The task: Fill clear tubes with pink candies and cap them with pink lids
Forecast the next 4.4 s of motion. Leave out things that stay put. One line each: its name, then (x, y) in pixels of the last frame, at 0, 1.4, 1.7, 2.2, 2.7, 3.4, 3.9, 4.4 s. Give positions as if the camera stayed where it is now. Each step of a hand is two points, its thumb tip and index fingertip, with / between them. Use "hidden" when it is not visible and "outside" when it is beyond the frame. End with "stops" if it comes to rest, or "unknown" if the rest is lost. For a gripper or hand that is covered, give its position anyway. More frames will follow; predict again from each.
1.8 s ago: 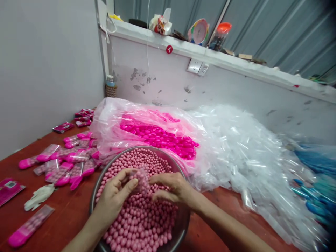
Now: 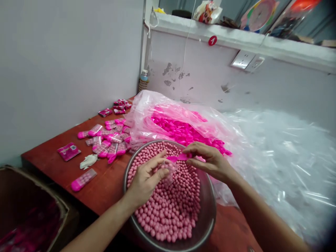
clear tube of pink candies: (168, 172) (163, 180) (163, 176) (165, 180) (161, 170) hidden hidden hidden
pink flip lid: (177, 158) (169, 179) (171, 169) (171, 176) (165, 159) hidden hidden hidden
clear tube of pink candies: (166, 165) (166, 165) hidden hidden hidden (165, 172) stops
left hand: (168, 170)/(172, 163) (165, 180)/(171, 180) (162, 168)/(169, 161) (166, 176)/(174, 168) (158, 159)/(163, 151) (155, 160)/(157, 152) (169, 172)/(174, 167) (167, 172)/(170, 168)
right hand: (188, 160)/(183, 155) (174, 186)/(162, 170) (184, 180)/(177, 159) (175, 173)/(164, 169) (175, 158)/(166, 155) (166, 182)/(168, 177) (180, 175)/(178, 170) unknown

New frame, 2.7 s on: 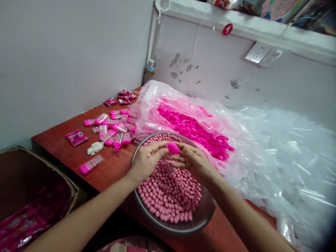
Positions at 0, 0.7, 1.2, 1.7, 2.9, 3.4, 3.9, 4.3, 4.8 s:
clear tube of pink candies: hidden (169, 162) (172, 161) (172, 163) (172, 166) (173, 175) (170, 161) (175, 168) (171, 167)
pink flip lid: hidden hidden hidden hidden (181, 165) (181, 173) (177, 155) (183, 164) (177, 161)
left hand: (167, 148)/(171, 141) (163, 149)/(165, 142) (176, 161)/(181, 157) (174, 161)/(177, 157) (175, 167)/(182, 165) (173, 175)/(181, 172) (169, 157)/(174, 151) (173, 165)/(179, 159) (169, 161)/(176, 155)
right hand: (184, 148)/(173, 145) (171, 171)/(173, 167) (187, 164)/(185, 160) unknown

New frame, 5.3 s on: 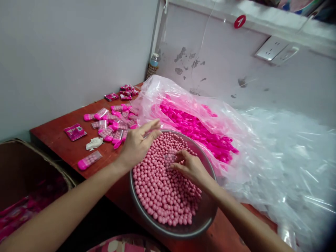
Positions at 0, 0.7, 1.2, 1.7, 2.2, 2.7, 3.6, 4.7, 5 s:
clear tube of pink candies: (171, 160) (172, 160) (171, 163) (171, 164) (170, 158) (170, 160) (167, 149) (179, 164) (183, 168)
pink flip lid: hidden hidden hidden hidden (185, 128) (180, 159) (171, 159) (206, 161) (207, 161)
left hand: (160, 129)/(159, 116) (175, 165)/(182, 156) (178, 159)/(181, 154) (172, 157)/(175, 153) (170, 155)/(175, 149) (171, 162)/(178, 156) (159, 128)/(166, 136) (179, 177)/(177, 182) (187, 168)/(191, 168)
right hand: (172, 164)/(175, 159) (182, 170)/(179, 162) (194, 136)/(190, 135) (187, 117)/(185, 118) (187, 130)/(183, 125) (184, 164)/(180, 157) (170, 157)/(169, 153) (204, 159)/(203, 154) (205, 159)/(203, 154)

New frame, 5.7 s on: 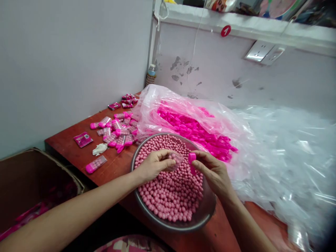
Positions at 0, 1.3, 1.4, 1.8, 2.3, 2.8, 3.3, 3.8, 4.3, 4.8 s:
clear tube of pink candies: (176, 160) (181, 166) (181, 164) (179, 163) (175, 160) (173, 159) (169, 161) (167, 164) (165, 170) (167, 169)
pink flip lid: (192, 161) (190, 162) (192, 161) (186, 169) (179, 177) (179, 177) (173, 175) (170, 163) (169, 167) (176, 166)
left hand: (178, 162)/(181, 159) (180, 168)/(185, 169) (179, 167)/(184, 169) (178, 166)/(182, 165) (175, 162)/(179, 160) (173, 161)/(178, 158) (167, 164)/(173, 158) (168, 167)/(175, 162) (167, 170)/(174, 168) (168, 168)/(175, 162)
right hand: (193, 162)/(191, 154) (192, 168)/(189, 160) (192, 167)/(190, 159) (186, 172)/(187, 177) (185, 161)/(183, 163) (186, 154)/(182, 150) (177, 175)/(174, 174) (176, 169)/(169, 160) (176, 174)/(168, 164) (189, 164)/(179, 158)

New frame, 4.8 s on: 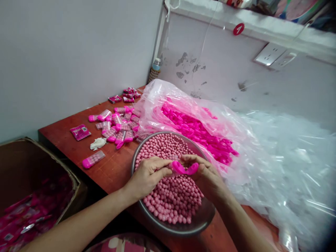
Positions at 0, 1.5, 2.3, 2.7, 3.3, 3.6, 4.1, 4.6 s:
clear tube of pink candies: hidden (174, 160) (175, 169) (173, 163) (171, 160) (172, 160) (172, 158) (172, 154)
left hand: (173, 170)/(180, 164) (167, 152)/(169, 143) (181, 167)/(181, 170) (178, 160)/(181, 160) (172, 156)/(176, 155) (173, 157)/(176, 156) (172, 155)/(176, 153) (172, 155)/(177, 151)
right hand: (197, 167)/(185, 160) (173, 161)/(177, 159) (182, 171)/(178, 160) (202, 143)/(198, 142) (199, 116)/(198, 116) (194, 120)/(196, 117) (201, 118)/(200, 114) (185, 149)/(181, 142)

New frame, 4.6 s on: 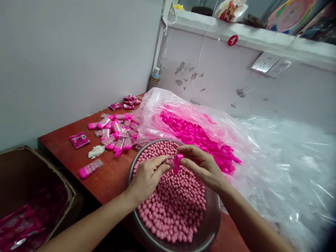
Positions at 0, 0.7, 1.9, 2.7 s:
clear tube of pink candies: (170, 163) (166, 177) (168, 180) (167, 172)
pink flip lid: (177, 163) (172, 175) (175, 177) (173, 169)
left hand: (169, 164)/(175, 160) (168, 176)/(174, 176) (169, 175)/(176, 175) (167, 169)/(172, 171)
right hand: (183, 158)/(178, 150) (174, 179)/(167, 173) (178, 174)/(168, 170) (177, 170)/(173, 163)

